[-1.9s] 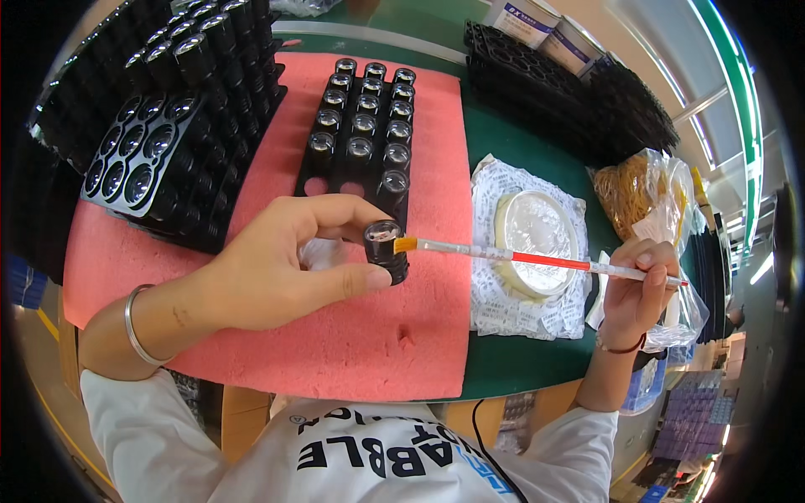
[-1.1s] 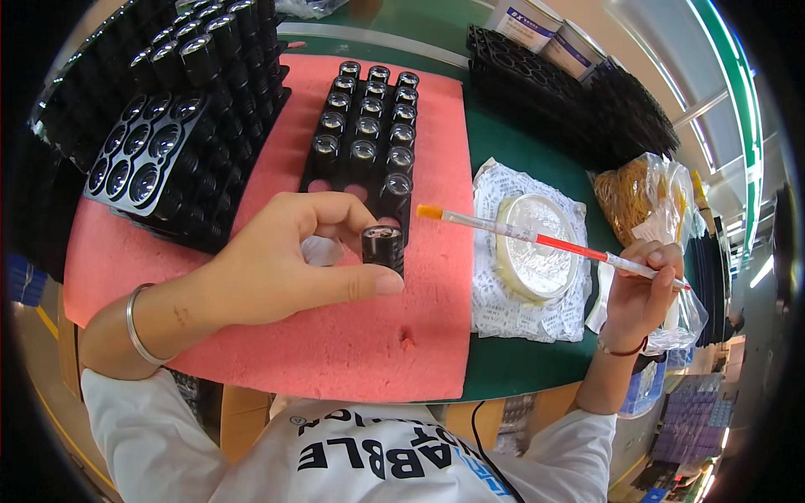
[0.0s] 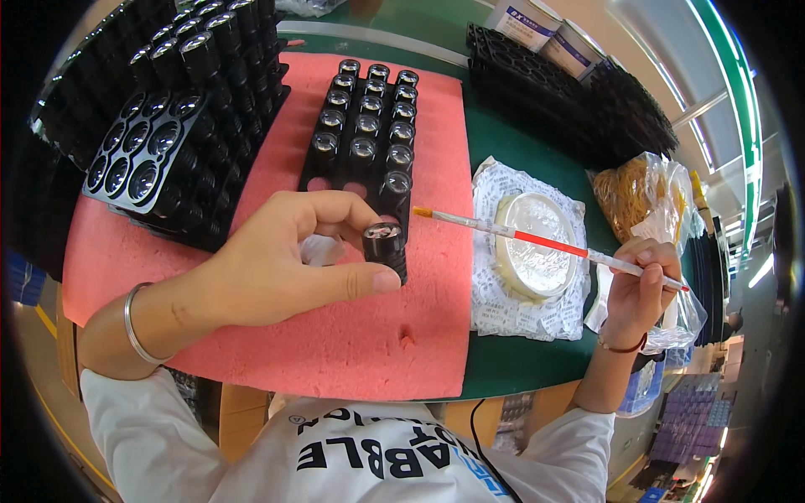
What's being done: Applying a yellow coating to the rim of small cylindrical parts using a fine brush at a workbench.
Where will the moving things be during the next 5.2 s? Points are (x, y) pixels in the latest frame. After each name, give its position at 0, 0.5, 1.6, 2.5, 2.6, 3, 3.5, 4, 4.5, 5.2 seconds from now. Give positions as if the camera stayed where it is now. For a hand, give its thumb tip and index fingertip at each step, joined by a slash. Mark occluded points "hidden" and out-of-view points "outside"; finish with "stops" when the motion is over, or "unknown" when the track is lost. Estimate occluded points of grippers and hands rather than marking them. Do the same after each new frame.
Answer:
fine brush with red and white handle: (551, 244) (551, 257) (568, 220) (580, 218) (581, 216) (576, 216) (572, 216) (582, 214) (593, 220) (600, 212)
black cylindrical lens part: (385, 250) (387, 246) (395, 264) (178, 79) (179, 76) (178, 84) stops
small crumpled white tissue: (321, 250) (323, 248) (324, 261) hidden hidden hidden (249, 159) hidden hidden hidden
left hand: (395, 286)/(382, 255) (392, 279)/(396, 248) (379, 308)/(394, 261) (179, 101)/(143, 92) (180, 101)/(144, 92) (171, 102)/(131, 90) (331, 194)/(313, 150) (329, 170)/(305, 145) (326, 165)/(310, 144) (322, 166)/(306, 140)
right hand: (656, 268)/(639, 260) (668, 273)/(648, 265) (670, 246)/(654, 249) (681, 253)/(662, 252) (681, 253)/(663, 251) (678, 253)/(660, 250) (668, 254)/(653, 249) (653, 242)/(639, 237) (643, 242)/(632, 235) (632, 230)/(624, 224)

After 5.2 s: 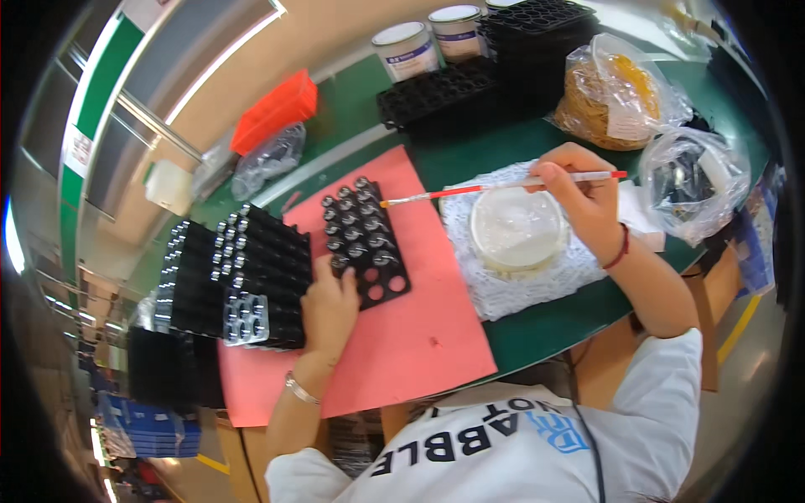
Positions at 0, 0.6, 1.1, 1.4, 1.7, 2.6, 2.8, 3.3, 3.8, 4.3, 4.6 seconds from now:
fine brush with red and white handle: (503, 185) (523, 166) (514, 157) (509, 172) (509, 174) (508, 164) (498, 167) (496, 179) (489, 183) (477, 204) (474, 214)
black cylindrical lens part: (341, 264) (341, 264) (341, 264) (341, 264) (341, 264) (341, 264) (341, 264) (349, 266) (348, 281) (340, 279) (332, 273)
left hand: (349, 271)/(333, 261) (349, 274)/(335, 264) (349, 271)/(336, 262) (356, 275)/(338, 265) (356, 273)/(338, 263) (355, 269)/(339, 260) (354, 271)/(338, 263) (355, 274)/(339, 263) (365, 283)/(341, 270) (358, 291)/(346, 275) (343, 280)/(349, 262)
right hand: (544, 172)/(538, 171) (556, 170)/(555, 166) (552, 159)/(548, 157) (551, 173)/(546, 174) (551, 173)/(544, 174) (553, 168)/(543, 163) (545, 170)/(535, 165) (547, 196)/(537, 186) (546, 213)/(531, 199) (533, 229)/(528, 224) (537, 239)/(536, 223)

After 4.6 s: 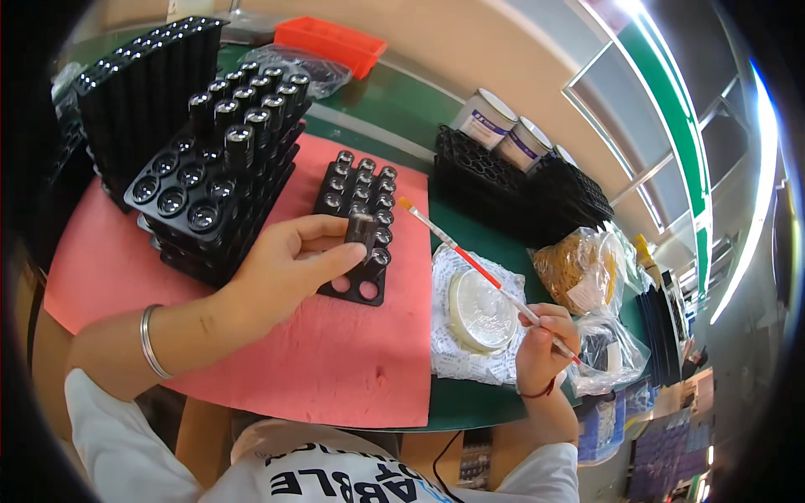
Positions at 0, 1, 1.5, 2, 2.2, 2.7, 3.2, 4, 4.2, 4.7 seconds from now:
fine brush with red and white handle: (493, 283) (478, 290) (500, 281) (484, 305) (484, 302) (488, 296) (487, 308) (523, 291) (566, 313) (575, 325)
black cylindrical lens part: (360, 235) (361, 252) (364, 252) (370, 269) (370, 271) (373, 275) (372, 277) (369, 275) (370, 266) (356, 241)
left hand: (359, 251)/(366, 237) (364, 268)/(364, 263) (363, 267)/(368, 257) (373, 295)/(372, 273) (373, 298)/(373, 273) (366, 301)/(377, 275) (365, 305)/(375, 276) (361, 302)/(373, 273) (360, 290)/(362, 261) (346, 257)/(332, 228)
right hand: (537, 331)/(539, 320) (549, 323)/(551, 314) (568, 308)/(566, 300) (574, 316)/(564, 307) (574, 311)/(562, 306) (572, 304)/(561, 301) (577, 309)/(565, 307) (605, 301)/(591, 299) (630, 327)/(609, 323) (624, 345)/(607, 334)

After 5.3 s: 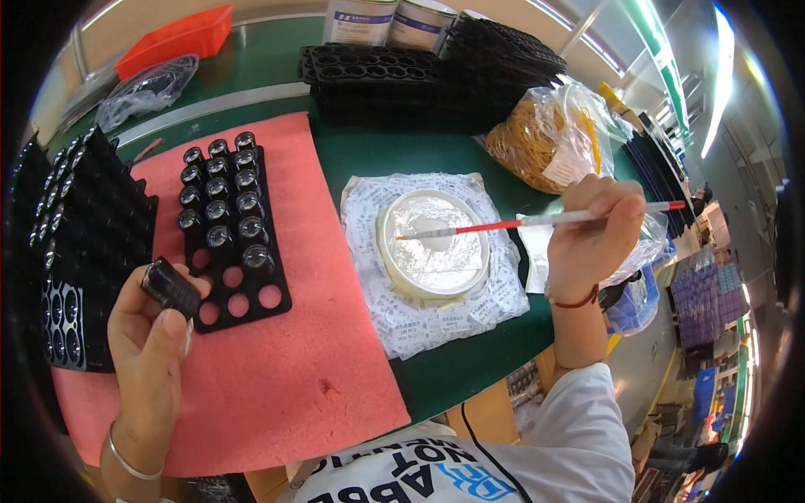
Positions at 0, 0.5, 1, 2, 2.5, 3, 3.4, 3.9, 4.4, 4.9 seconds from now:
fine brush with red and white handle: (540, 220) (493, 209) (442, 262) (431, 254) (432, 267) (426, 261) (447, 223) (448, 208) (450, 205) (450, 200)
black cylindrical lens part: (172, 287) (204, 296) (226, 302) (238, 307) (235, 307) (236, 309) (235, 325) hidden (46, 261) (45, 267)
small crumpled white tissue: hidden hidden (192, 340) (200, 348) (198, 339) (197, 342) (100, 340) hidden (31, 309) hidden
left hand: (175, 306)/(177, 268) (208, 318)/(206, 284) (238, 336)/(232, 297) (237, 340)/(245, 298) (246, 345)/(240, 304) (247, 347)/(241, 305) (238, 373)/(233, 313) (33, 285)/(24, 272) (54, 278)/(42, 280) (39, 280)/(28, 273)
right hand: (637, 206)/(601, 208) (604, 157)/(584, 170) (597, 236)/(567, 229) (579, 229)/(548, 223) (588, 252)/(557, 237) (575, 233)/(544, 228) (593, 216)/(565, 213) (597, 217)/(571, 208) (604, 223)/(578, 210) (605, 222)/(575, 207)

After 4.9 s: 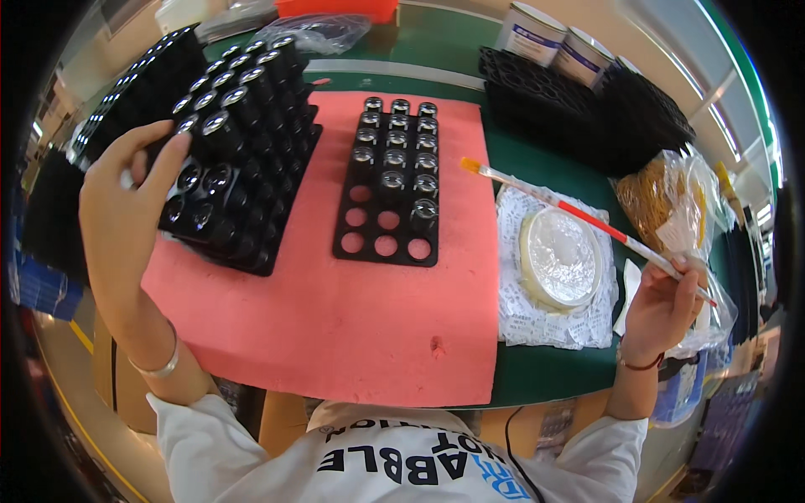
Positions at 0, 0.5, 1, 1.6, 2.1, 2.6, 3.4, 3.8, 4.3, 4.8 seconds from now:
fine brush with red and white handle: (592, 221) (630, 248) (660, 299) (650, 281) (598, 233) (575, 241) (593, 237) (577, 247) (592, 229) (602, 230)
black cylindrical lens part: (424, 215) (424, 215) (418, 214) (422, 276) (430, 229) (435, 232) (439, 231) (436, 232) (443, 236) (172, 118)
small crumpled white tissue: (127, 179) (317, 196) (345, 230) (378, 268) (375, 249) (376, 249) hidden hidden hidden (106, 176)
left hand: (175, 142)/(158, 133) (399, 244)/(387, 219) (415, 225)/(403, 205) (408, 290)/(426, 257) (436, 250)/(434, 237) (437, 251)/(432, 240) (434, 257)/(437, 231) (439, 252)/(436, 231) (438, 258)/(447, 229) (170, 187)/(141, 115)
right hand: (696, 279)/(680, 259) (698, 313)/(683, 278) (719, 331)/(691, 306) (732, 278)/(704, 288) (712, 252)/(692, 252) (697, 263)/(671, 256) (706, 253)/(685, 252) (698, 263)/(672, 261) (696, 255)/(671, 249) (704, 254)/(680, 249)

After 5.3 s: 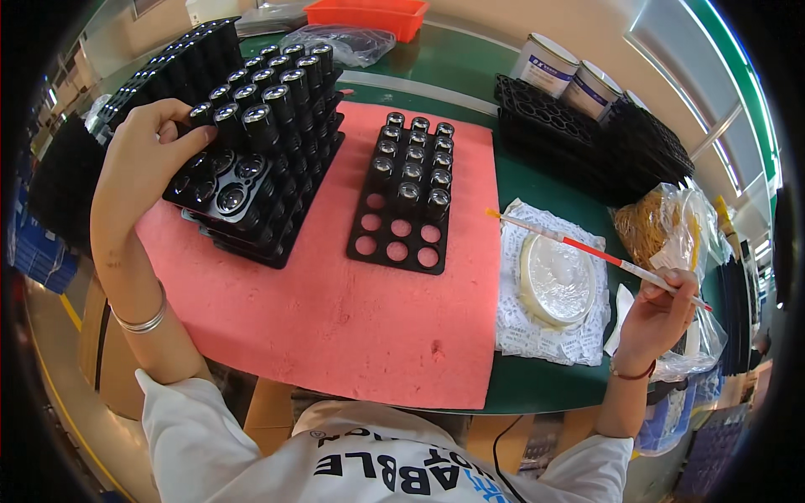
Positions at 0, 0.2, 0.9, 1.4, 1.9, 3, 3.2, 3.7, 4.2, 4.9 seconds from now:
fine brush with red and white handle: (600, 254) (601, 254) (610, 271) (621, 294) (625, 303) (626, 287) (601, 278) (576, 280) (575, 274) (585, 282)
black cylindrical lens part: (407, 197) (407, 197) (407, 197) (407, 197) (422, 208) (447, 277) (445, 255) (447, 255) (448, 255) (442, 251)
small crumpled white tissue: (252, 161) (278, 169) (342, 190) (344, 176) hidden (397, 272) (395, 261) stops
left hand: (200, 131)/(186, 132) (204, 132)/(190, 129) (402, 229)/(400, 200) (404, 214)/(392, 180) (409, 221)/(411, 198) (437, 302)/(439, 274) (447, 283)/(440, 265) (454, 282)/(444, 266) (447, 278)/(450, 257) (444, 278)/(439, 257)
right hand: (695, 283)/(672, 277) (697, 286)/(673, 280) (679, 321)/(658, 298) (679, 361)/(664, 327) (687, 373)/(670, 334) (726, 281)/(700, 291) (712, 282)/(688, 286) (695, 291)/(667, 291) (688, 285)/(663, 284) (700, 291)/(673, 292)

